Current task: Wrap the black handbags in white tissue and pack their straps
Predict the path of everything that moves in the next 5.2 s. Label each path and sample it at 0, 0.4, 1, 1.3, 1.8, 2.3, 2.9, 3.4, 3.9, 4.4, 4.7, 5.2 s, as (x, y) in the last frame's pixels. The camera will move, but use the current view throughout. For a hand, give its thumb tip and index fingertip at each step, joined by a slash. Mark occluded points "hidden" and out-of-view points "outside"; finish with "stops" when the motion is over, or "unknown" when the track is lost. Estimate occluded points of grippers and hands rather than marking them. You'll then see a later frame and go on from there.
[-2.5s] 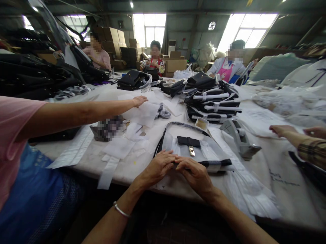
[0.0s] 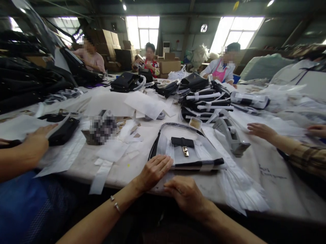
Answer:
piece of clear tape: hidden hidden hidden hidden hidden hidden hidden hidden (247, 146) (245, 155) (219, 147) (169, 161)
left hand: (167, 169)/(174, 163) (171, 172)/(173, 164) (166, 163)/(169, 160) (166, 164)/(170, 160) (169, 171)/(175, 166) stops
right hand: (167, 188)/(166, 192) (167, 163)/(165, 165) (167, 154)/(168, 157) (165, 155)/(166, 158) (167, 156)/(170, 159) (168, 155)/(171, 157) (248, 136)/(248, 135) (240, 135)/(240, 140) (250, 145)/(250, 149) (247, 155)/(248, 159) (218, 147)/(218, 149) (173, 162)/(172, 160)

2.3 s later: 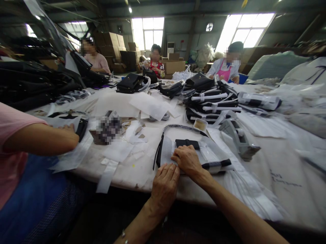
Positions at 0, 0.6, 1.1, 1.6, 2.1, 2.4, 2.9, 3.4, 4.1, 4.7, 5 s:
black handbag with gold clasp: (191, 152) (190, 152) (186, 151) (186, 153) (191, 152) (192, 152) (191, 156) (193, 156) (190, 152) (187, 160) (185, 168)
piece of clear tape: hidden hidden hidden (255, 149) (253, 158) (226, 149) (173, 162) (173, 161) hidden hidden hidden
left hand: (176, 175)/(181, 168) (175, 176)/(182, 168) (173, 174)/(181, 166) (174, 174)/(181, 166) (174, 175)/(181, 166) (175, 175)/(181, 166) (174, 175)/(181, 166) (174, 175)/(180, 165) (179, 173)/(181, 168) (174, 160)/(173, 149) (171, 162)/(169, 153)
right hand: (173, 156)/(175, 158) (257, 139)/(256, 138) (248, 138)/(248, 143) (259, 149)/(259, 153) (255, 158)/(257, 162) (225, 149)/(225, 152) (177, 163)/(177, 162) (171, 157)/(175, 153) (186, 140)/(186, 132) (195, 153)/(196, 149) (195, 167)/(193, 153)

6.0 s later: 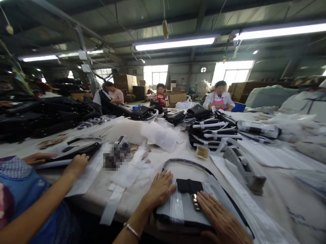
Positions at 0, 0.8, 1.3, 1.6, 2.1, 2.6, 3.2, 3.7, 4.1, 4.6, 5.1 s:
black handbag with gold clasp: (193, 199) (187, 188) (187, 188) (187, 188) (187, 188) (187, 188) (192, 202) (193, 204) (196, 204) (196, 203) (190, 199)
folded white foam sheet: hidden hidden (175, 131) (174, 131) (179, 126) (183, 159) (178, 190) (177, 194) (178, 194) (186, 192) (195, 196)
left hand: (175, 186)/(175, 176) (163, 154)/(165, 155) (164, 155)/(166, 158) (164, 156)/(166, 160) (163, 156)/(165, 159) (173, 162)/(172, 149) (190, 202)/(193, 182) (200, 212)/(199, 197) (201, 209)/(199, 197) (213, 208)/(206, 191) (200, 190)/(200, 186)
right hand: (204, 231)/(198, 199) (188, 156)/(186, 151) (179, 143)/(180, 141) (177, 143)/(179, 141) (188, 133)/(187, 131) (199, 158)/(195, 156) (211, 185)/(213, 186) (210, 192)/(210, 187) (214, 191)/(209, 180) (215, 190)/(209, 178) (213, 188)/(209, 180)

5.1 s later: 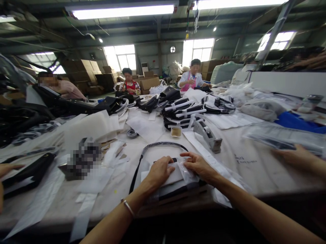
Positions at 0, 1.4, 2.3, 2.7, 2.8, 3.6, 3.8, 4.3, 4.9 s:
black handbag with gold clasp: (171, 175) (164, 179) (167, 177) (170, 176) (170, 176) (167, 177) stops
folded white foam sheet: (169, 174) (162, 171) (169, 175) (179, 173) (179, 174) (171, 177) stops
left hand: (173, 168)/(173, 164) (145, 174)/(149, 174) (151, 184)/(153, 188) (147, 187)/(149, 191) (149, 185)/(150, 189) (132, 177)/(138, 173) (132, 177)/(138, 174) (135, 183)/(143, 177) (143, 178)/(143, 177)
right hand: (182, 163)/(180, 156) (157, 161)/(157, 158) (159, 166)/(162, 164) (160, 174)/(160, 173) (160, 174)/(159, 174) (154, 176)/(148, 173) (151, 173)/(147, 171) (151, 175)/(148, 174) (151, 175)/(146, 174)

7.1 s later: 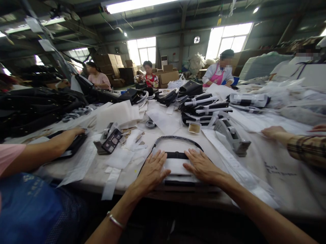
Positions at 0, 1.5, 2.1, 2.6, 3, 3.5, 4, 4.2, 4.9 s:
black handbag with gold clasp: (179, 167) (186, 166) (186, 166) (186, 166) (186, 166) (186, 166) (182, 166) (181, 166) (178, 165)
folded white foam sheet: (178, 167) (186, 171) stops
small hang tag with string: hidden hidden (121, 132) (165, 152) (172, 151) (179, 141) (163, 140) (161, 139) (161, 142)
left hand: (167, 168)/(167, 155) (121, 148)/(127, 145) (126, 118)/(129, 122) (171, 138)/(171, 139) (170, 138)/(166, 138) (159, 136)/(159, 139) (160, 146)/(164, 143) (160, 147)/(163, 146) (156, 143)/(156, 144)
right hand: (183, 162)/(184, 151) (161, 161)/(161, 151) (164, 150)/(163, 146) (171, 138)/(168, 138) (174, 137)/(175, 141) (189, 119)/(182, 124) (165, 148)/(163, 151) (162, 147)/(161, 150) (162, 146)/(163, 144)

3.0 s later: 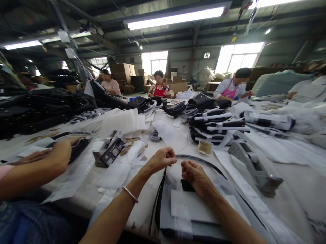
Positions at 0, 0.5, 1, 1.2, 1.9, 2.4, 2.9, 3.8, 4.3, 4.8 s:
black handbag with gold clasp: (199, 206) (199, 206) (190, 202) (189, 202) (186, 201) (182, 197) (183, 197) (187, 198) (186, 198) (187, 200)
small hang tag with string: (180, 179) (190, 169) (169, 159) (166, 158) (166, 161) (163, 168) (161, 164) (165, 161) (163, 162) (157, 162)
left hand: (178, 161)/(174, 160) (165, 155)/(164, 157) (165, 167)/(169, 163) (165, 168)/(168, 167) (160, 163)/(160, 163) (160, 160)/(160, 161) (160, 158)/(160, 159) (165, 160)/(164, 162) (165, 163)/(165, 162) (156, 157)/(154, 158)
right hand: (184, 161)/(183, 166) (204, 142)/(194, 147) (171, 171)/(168, 173) (167, 168)/(165, 172) (167, 167)/(168, 165) (163, 164)/(160, 164) (160, 162)/(157, 163) (165, 165)/(165, 168) (162, 158)/(166, 166) (165, 162)/(164, 164)

